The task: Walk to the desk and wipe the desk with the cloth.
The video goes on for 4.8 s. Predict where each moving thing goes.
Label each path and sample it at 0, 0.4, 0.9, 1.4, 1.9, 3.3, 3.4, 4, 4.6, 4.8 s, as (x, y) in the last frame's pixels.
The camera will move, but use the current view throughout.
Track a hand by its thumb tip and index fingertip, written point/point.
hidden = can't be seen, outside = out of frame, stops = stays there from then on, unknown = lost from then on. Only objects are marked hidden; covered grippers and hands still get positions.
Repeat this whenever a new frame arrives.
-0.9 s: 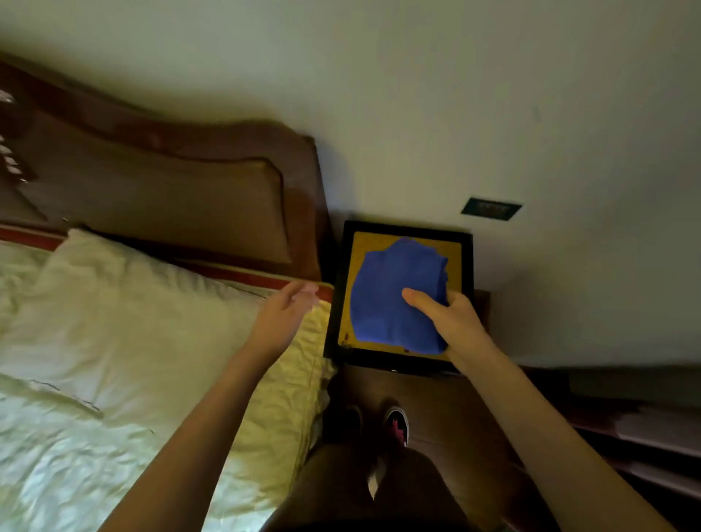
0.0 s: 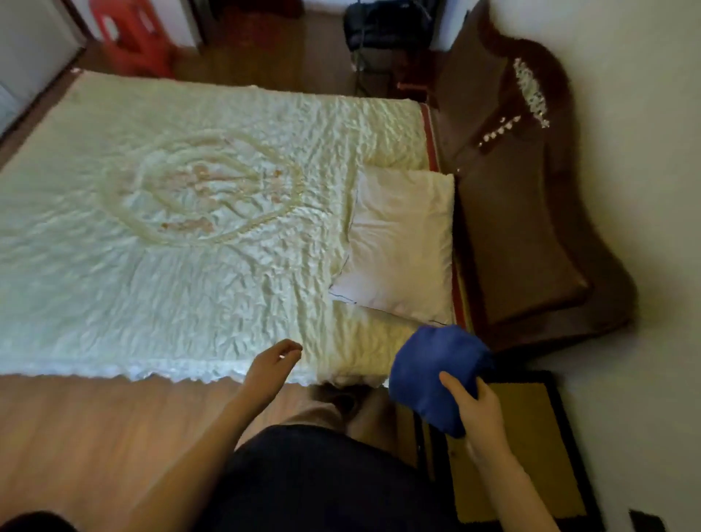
folded blue cloth: (438, 373) (295, 405) outside outside outside outside outside outside outside outside
left hand: (299, 354)/(307, 356) outside outside outside outside outside outside outside outside outside
right hand: (442, 374)/(450, 365) (293, 401)/(299, 394) outside outside outside outside outside outside outside outside

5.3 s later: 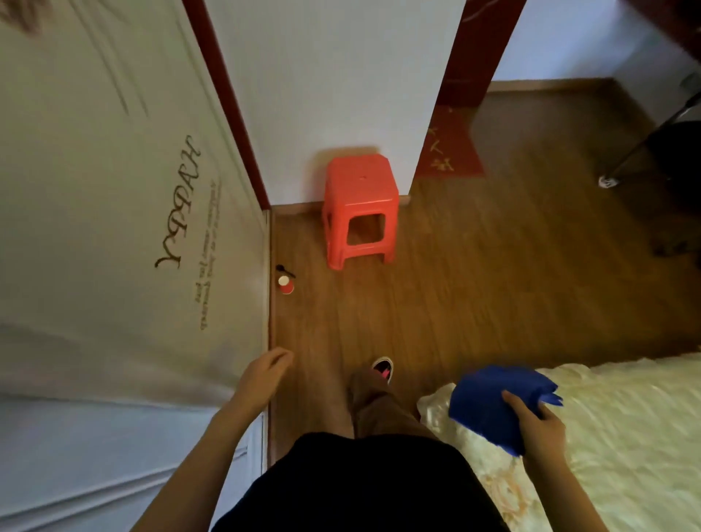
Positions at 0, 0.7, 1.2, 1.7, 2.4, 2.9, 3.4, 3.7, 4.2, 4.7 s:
folded blue cloth: (499, 405) (478, 177) (556, 173) (632, 110) outside outside outside outside outside outside
left hand: (290, 356)/(298, 363) (345, 181)/(349, 185) (460, 101)/(464, 102) (514, 82)/(520, 83) (600, 33)/(597, 41) (643, 28)/(641, 34) (689, 3)/(684, 10) outside outside outside
right hand: (503, 393)/(505, 402) (483, 172)/(489, 174) (565, 163)/(573, 178) (637, 106)/(643, 108) outside outside outside outside outside outside

